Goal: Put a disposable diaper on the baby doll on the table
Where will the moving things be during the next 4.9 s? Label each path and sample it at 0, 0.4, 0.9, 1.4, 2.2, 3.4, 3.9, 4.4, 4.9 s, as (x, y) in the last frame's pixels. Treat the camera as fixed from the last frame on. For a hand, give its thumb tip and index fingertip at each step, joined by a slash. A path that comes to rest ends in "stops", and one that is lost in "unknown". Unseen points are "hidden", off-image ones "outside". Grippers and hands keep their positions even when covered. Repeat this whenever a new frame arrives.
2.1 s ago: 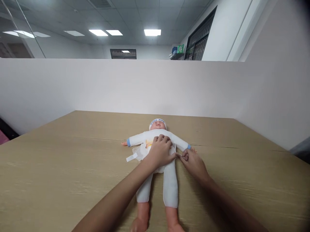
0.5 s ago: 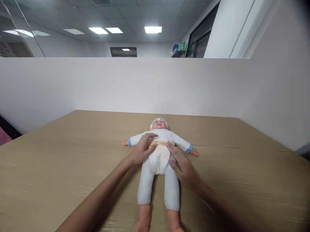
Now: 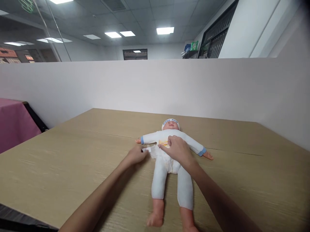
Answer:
white disposable diaper: (169, 157) (170, 159) (171, 159) (171, 158) (175, 157) (173, 159) (176, 159) stops
left hand: (148, 150)/(144, 154) (165, 139)/(161, 147) (168, 142)/(164, 142) (165, 150)/(166, 151) (172, 173)/(170, 171) (169, 180)/(164, 168) outside outside (184, 219)/(180, 209)
right hand: (160, 145)/(169, 147) (161, 146)/(168, 148) (168, 144)/(174, 148) (175, 159)/(177, 158) (175, 179)/(178, 175) (182, 170)/(185, 173) (183, 171)/(186, 173) (183, 173)/(186, 173) (183, 173)/(185, 170)

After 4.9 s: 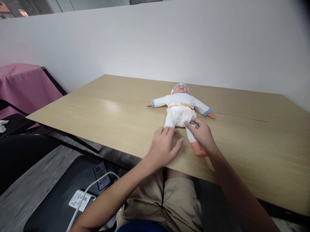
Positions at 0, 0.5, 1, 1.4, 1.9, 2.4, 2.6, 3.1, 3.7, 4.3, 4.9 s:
baby doll in white clothes: (181, 115) (181, 115) (181, 115) (181, 115) (181, 115) (177, 116) (183, 121) (182, 159) (181, 226) (181, 223) (181, 222)
white disposable diaper: (181, 115) (180, 115) (179, 114) (177, 116) (177, 115) (177, 117) (183, 123) (187, 164) outside stops
left hand: (182, 139)/(179, 137) (178, 120)/(171, 116) (175, 117)/(170, 117) (174, 118)/(170, 116) (172, 112)/(169, 114) (164, 102)/(159, 98) (167, 107)/(160, 106) unknown
right hand: (185, 122)/(187, 122) (184, 121)/(185, 121) (181, 120)/(183, 123) (183, 119)/(188, 125) (187, 120)/(188, 122) (193, 107)/(197, 107) (197, 105)/(198, 106) unknown

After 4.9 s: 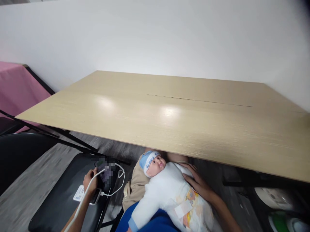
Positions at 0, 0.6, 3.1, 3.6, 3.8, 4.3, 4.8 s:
baby doll in white clothes: (182, 198) (182, 204) (178, 206) (176, 202) (173, 200) (173, 206) (174, 209)
white disposable diaper: (194, 210) (196, 217) hidden hidden hidden (192, 173) (192, 173)
left hand: (97, 170)/(98, 175) (153, 212)/(150, 213) outside/(207, 211) outside/(203, 216) (207, 231)/(202, 214) outside/(208, 222) outside/(217, 225)
right hand: (184, 174)/(179, 165) (193, 190)/(193, 191) unknown

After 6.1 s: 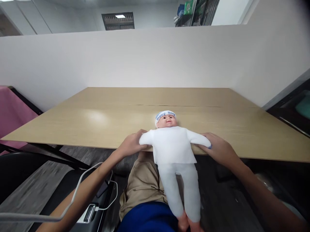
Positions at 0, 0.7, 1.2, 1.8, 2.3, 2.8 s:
baby doll in white clothes: (175, 160) (169, 130) (165, 113) (163, 105) stops
white disposable diaper: (166, 156) (166, 156) (166, 156) (166, 156) (166, 156) (172, 176)
left hand: (149, 145)/(148, 134) (147, 122)/(142, 119) (147, 107)/(142, 104) (147, 103)/(142, 99) (151, 124)/(146, 120) (96, 194)/(97, 198)
right hand: (197, 142)/(199, 141) (184, 122)/(188, 121) (182, 108)/(183, 105) (178, 103)/(181, 98) (181, 127)/(181, 121) (190, 183)/(189, 185)

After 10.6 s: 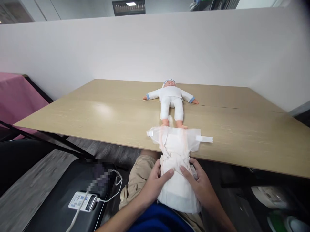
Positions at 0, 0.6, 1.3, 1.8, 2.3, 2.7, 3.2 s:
baby doll in white clothes: (171, 101) (171, 101) (171, 101) (171, 101) (171, 99) (170, 99) (168, 94)
white disposable diaper: (176, 165) (176, 168) (173, 155) (171, 152) (171, 152) (172, 152) (172, 157)
left hand: (175, 169)/(172, 160) (176, 177)/(167, 168) (151, 127)/(153, 120) (162, 122)/(180, 124) (168, 124)/(181, 124) (172, 122)/(181, 120) (176, 110)/(181, 103)
right hand: (180, 166)/(182, 163) (170, 152)/(172, 139) (164, 145)/(163, 134) (163, 145)/(162, 133) (162, 145)/(162, 133) (162, 145)/(162, 133) (160, 141)/(161, 128)

